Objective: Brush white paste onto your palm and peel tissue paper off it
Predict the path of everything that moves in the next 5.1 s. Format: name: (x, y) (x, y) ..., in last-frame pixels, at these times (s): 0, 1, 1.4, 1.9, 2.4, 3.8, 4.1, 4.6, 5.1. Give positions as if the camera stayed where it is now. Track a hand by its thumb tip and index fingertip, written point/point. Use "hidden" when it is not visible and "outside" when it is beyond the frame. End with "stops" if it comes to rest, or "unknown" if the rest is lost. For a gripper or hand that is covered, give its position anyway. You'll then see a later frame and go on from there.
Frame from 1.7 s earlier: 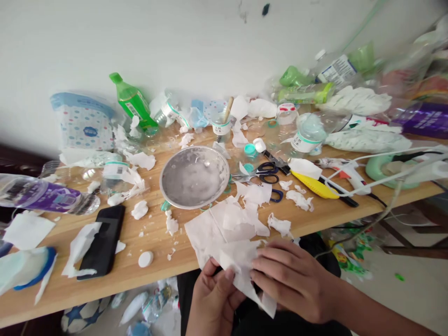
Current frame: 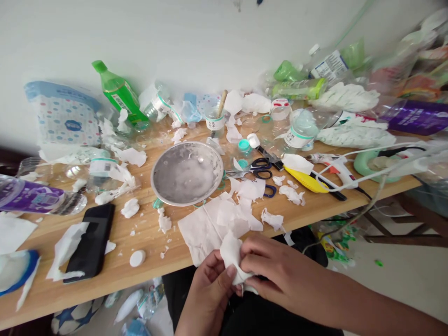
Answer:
white tissue sheet: (234, 259) (231, 251) (231, 251) (232, 249) (235, 250) (236, 255) (237, 255) (235, 264) (239, 273)
left hand: (237, 265)/(237, 258) (242, 261)/(236, 252) (235, 256)/(234, 253) (242, 257)/(238, 251) (244, 264)/(241, 252) (243, 270)/(245, 266) (235, 261)/(238, 256) (237, 264)/(240, 258) (241, 276)/(248, 272)
right hand: (249, 280)/(245, 282) (247, 265)/(242, 268) (245, 265)/(240, 263) (250, 261)/(248, 268) (254, 266)/(245, 264) (252, 267)/(250, 273) (252, 266)/(246, 257) (242, 269)/(246, 275) (247, 277)/(251, 284)

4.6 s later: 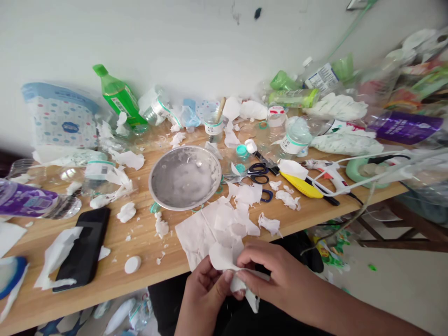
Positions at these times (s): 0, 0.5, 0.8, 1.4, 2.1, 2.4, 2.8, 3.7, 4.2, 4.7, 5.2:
white tissue sheet: (232, 269) (237, 278) (239, 272) (236, 269) (231, 263) (231, 266) (232, 269) (237, 274) (239, 274) (236, 276) (237, 266)
small pasted tissue wad: hidden hidden hidden hidden hidden hidden hidden hidden (224, 272) (221, 272) (220, 263)
left hand: (235, 269)/(237, 263) (238, 282)/(245, 277) (237, 276)/(243, 269) (237, 270)/(237, 259) (233, 272)/(234, 251) (233, 271)/(235, 256) (236, 273)/(240, 263) (236, 273)/(234, 273) (236, 270)/(231, 268) (231, 267)/(230, 266) (226, 258)/(221, 251)
right hand: (240, 274)/(244, 280) (245, 282)/(249, 289) (251, 282)/(245, 275) (241, 270)/(244, 277) (244, 269)/(242, 268) (244, 272)/(243, 276) (244, 268)/(246, 277) (238, 268)/(233, 269) (241, 267)/(234, 265) (240, 264)/(230, 263) (236, 267)/(232, 256)

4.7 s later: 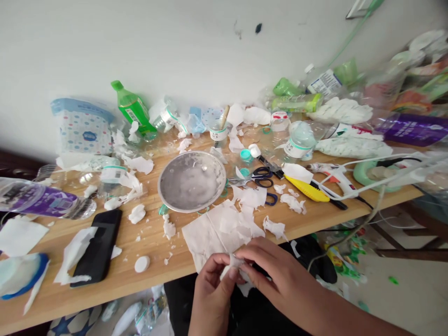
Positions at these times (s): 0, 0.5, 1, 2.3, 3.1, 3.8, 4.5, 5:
white tissue sheet: (242, 276) (242, 266) (236, 271) (251, 276) (251, 296) (242, 275) (241, 247) hidden
small pasted tissue wad: (226, 272) (226, 263) (225, 268) (231, 278) (230, 265) (229, 262) (228, 266) (227, 265)
left hand: (236, 267)/(235, 266) (231, 258)/(226, 251) (231, 261)/(225, 256) (241, 276)/(234, 260) (236, 274)/(227, 256) (228, 272)/(225, 256) (230, 277)/(227, 258) (226, 274)/(224, 258)
right hand: (245, 265)/(236, 263) (241, 267)/(237, 256) (242, 265)/(240, 273) (244, 287)/(230, 259) (240, 272)/(245, 277) (257, 271)/(241, 263) (244, 266)/(238, 259) (248, 272)/(235, 263)

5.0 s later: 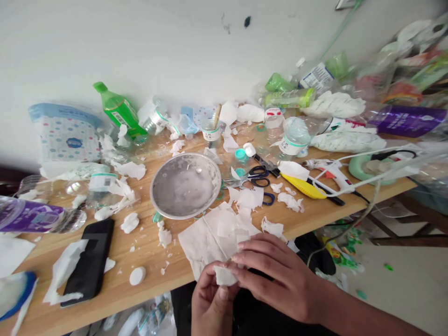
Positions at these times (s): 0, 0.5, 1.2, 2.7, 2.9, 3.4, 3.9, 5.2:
white tissue sheet: hidden hidden (254, 271) (264, 272) (259, 275) (263, 255) (267, 234) (262, 213)
small pasted tissue wad: (225, 275) (222, 279) (221, 265) (228, 263) (229, 263) (233, 268) (229, 277) (214, 293)
left hand: (225, 285)/(222, 267) (221, 283)/(221, 269) (231, 267)/(220, 262) (238, 268)/(223, 254) (239, 270)/(224, 254) (243, 276)/(233, 259) (218, 273)/(228, 275) (200, 260)/(227, 270)
right hand: (247, 281)/(234, 274) (244, 283)/(235, 276) (240, 275)/(233, 261) (247, 269)/(245, 275) (250, 268)/(248, 278) (252, 258)/(247, 266) (272, 212)/(263, 209) (216, 299)/(204, 287)

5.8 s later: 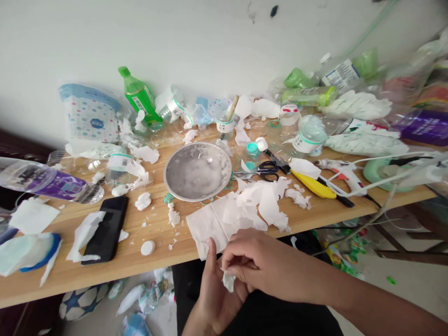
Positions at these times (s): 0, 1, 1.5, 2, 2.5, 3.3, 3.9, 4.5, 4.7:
small pasted tissue wad: (229, 281) (228, 271) (227, 266) (219, 256) (218, 255) (216, 251) (219, 250) (221, 250) (223, 249)
left hand: (216, 237)/(251, 248) (219, 244)/(235, 224) (213, 234)/(226, 217) (207, 228)/(220, 210) (205, 228)/(217, 211) (203, 225)/(214, 209) (204, 224)/(215, 208) (208, 226)/(219, 209) (208, 224)/(218, 208)
right hand: (230, 268)/(227, 276) outside/(178, 279) (250, 296)/(235, 231) (239, 293)/(219, 264) (239, 307)/(224, 271) (242, 294)/(225, 269) (245, 292)/(227, 270) (252, 285)/(229, 269) (252, 284)/(231, 270)

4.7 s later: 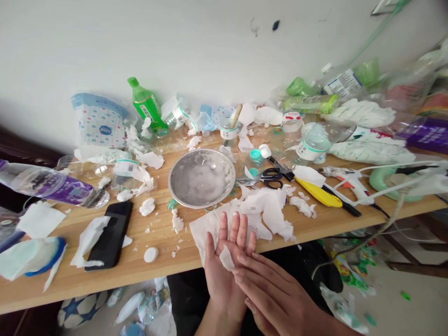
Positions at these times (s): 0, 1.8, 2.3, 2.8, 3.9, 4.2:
small pasted tissue wad: (227, 259) hidden (236, 277) hidden (229, 263) (234, 259)
left hand: (212, 232)/(222, 216) (218, 251)/(237, 231) (220, 239)/(234, 228) (226, 238)/(241, 225) (197, 236)/(218, 218) (204, 234)/(220, 218)
right hand: (257, 297)/(236, 281) (196, 278)/(180, 256) (282, 247)/(231, 221) (222, 288)/(193, 248) (235, 273)/(230, 255) (242, 254)/(235, 246)

